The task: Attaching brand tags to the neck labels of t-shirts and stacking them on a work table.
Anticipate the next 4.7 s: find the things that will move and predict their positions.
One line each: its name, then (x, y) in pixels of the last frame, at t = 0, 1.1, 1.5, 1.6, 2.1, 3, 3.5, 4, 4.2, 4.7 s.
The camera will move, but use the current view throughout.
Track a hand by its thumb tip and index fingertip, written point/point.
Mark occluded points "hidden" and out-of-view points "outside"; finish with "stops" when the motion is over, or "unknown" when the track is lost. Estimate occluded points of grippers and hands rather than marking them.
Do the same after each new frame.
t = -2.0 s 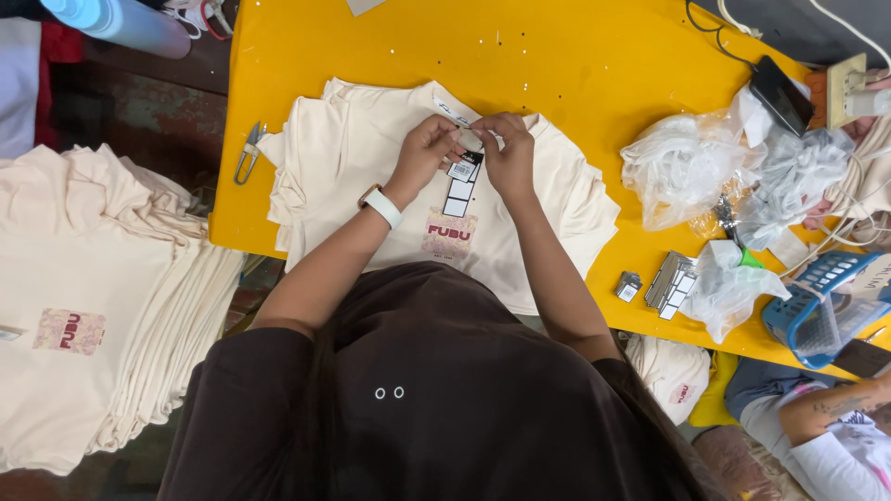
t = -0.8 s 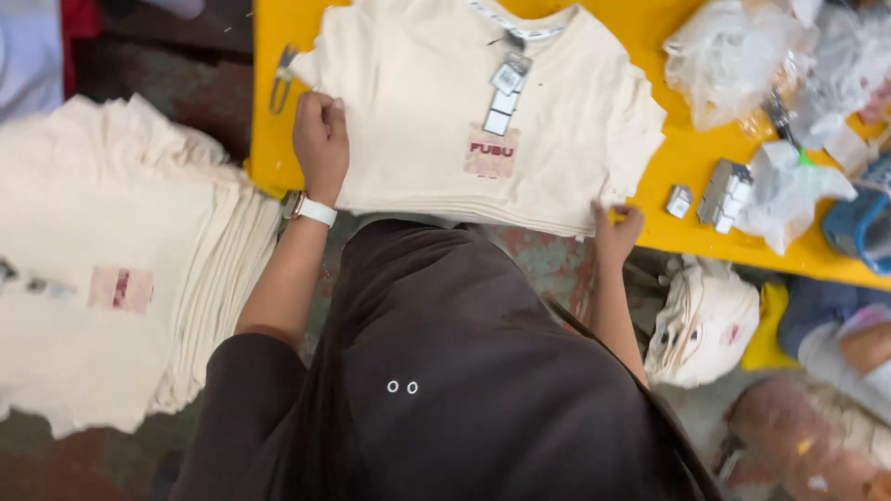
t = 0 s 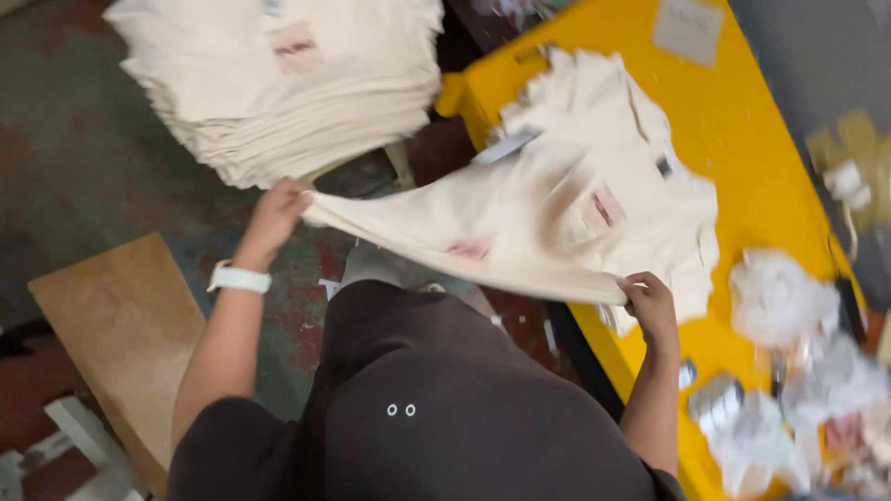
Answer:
cream FUBU t-shirt: (480, 223) (275, 20) stops
black and white hang tags: (507, 146) outside hidden hidden hidden hidden hidden hidden hidden hidden
black and white hang tags: hidden hidden hidden hidden (660, 378) (686, 371) (737, 345) (775, 281) (783, 282) (762, 247)
left hand: (318, 197)/(315, 192) (192, 86)/(185, 79) (501, 153)/(504, 152) (554, 224)/(557, 222) (628, 347)/(628, 345) (700, 368)/(696, 364) (764, 341)/(771, 332) (798, 274)/(808, 261) (807, 275)/(817, 262) (764, 251)/(775, 244)
right hand: (624, 278)/(625, 273) (436, 150)/(443, 142) (599, 357)/(594, 357) (640, 381)/(638, 385) (667, 383)/(662, 389) (725, 415)/(723, 418) (819, 375)/(824, 378) (857, 332)/(862, 331) (835, 293)/(834, 292) (789, 256)/(785, 255)

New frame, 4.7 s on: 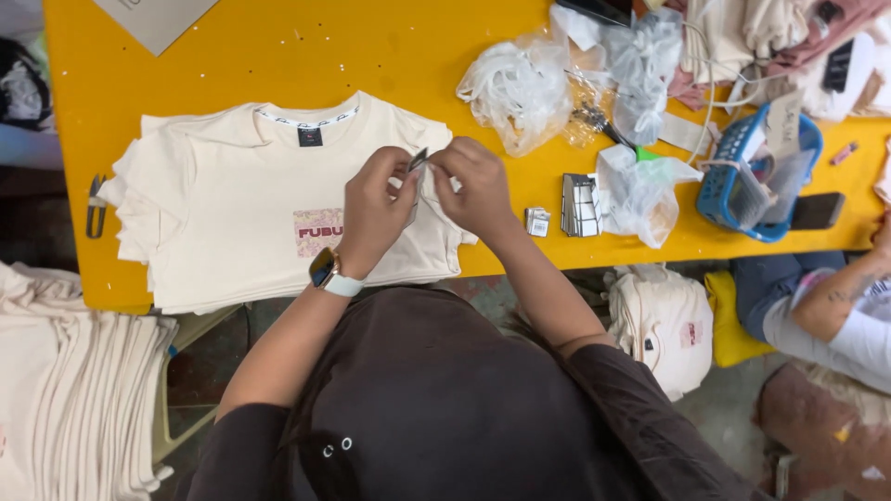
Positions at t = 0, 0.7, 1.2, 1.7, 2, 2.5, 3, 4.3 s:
black and white hang tags: (416, 164) (301, 194) (255, 187) (306, 204) (319, 208) (319, 208) (319, 208) (286, 186)
left hand: (417, 172)/(413, 161) (304, 189)/(305, 182) (289, 199)/(293, 203) (303, 188)/(298, 174) (307, 147)/(308, 143) (314, 137)/(313, 144) (321, 152)/(319, 158) (286, 140)/(294, 145)
right hand: (432, 161)/(427, 165) (324, 182)/(319, 184) (314, 192)/(304, 181) (343, 117)/(347, 116) (339, 140)/(334, 131) (335, 143)/(333, 125) (337, 151)/(327, 122) (281, 131)/(279, 131)

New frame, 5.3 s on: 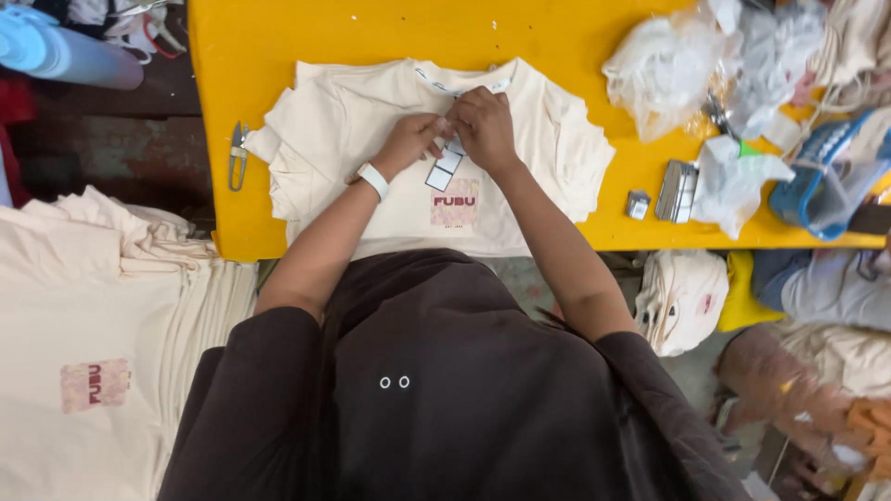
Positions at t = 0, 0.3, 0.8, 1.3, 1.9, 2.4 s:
cream FUBU t-shirt: (434, 174) (434, 174) (434, 178) (387, 303) outside (96, 380)
black and white hang tags: (447, 164) (455, 160) (461, 181) (360, 327) (114, 406) outside
left hand: (446, 121)/(452, 134) (400, 139)/(392, 152) (318, 248)/(310, 264) (256, 482)/(261, 477) outside outside
right hand: (457, 120)/(455, 129) (520, 164)/(533, 148) (593, 216)/(594, 229) (552, 221)/(562, 229) outside (146, 288)/(132, 282)

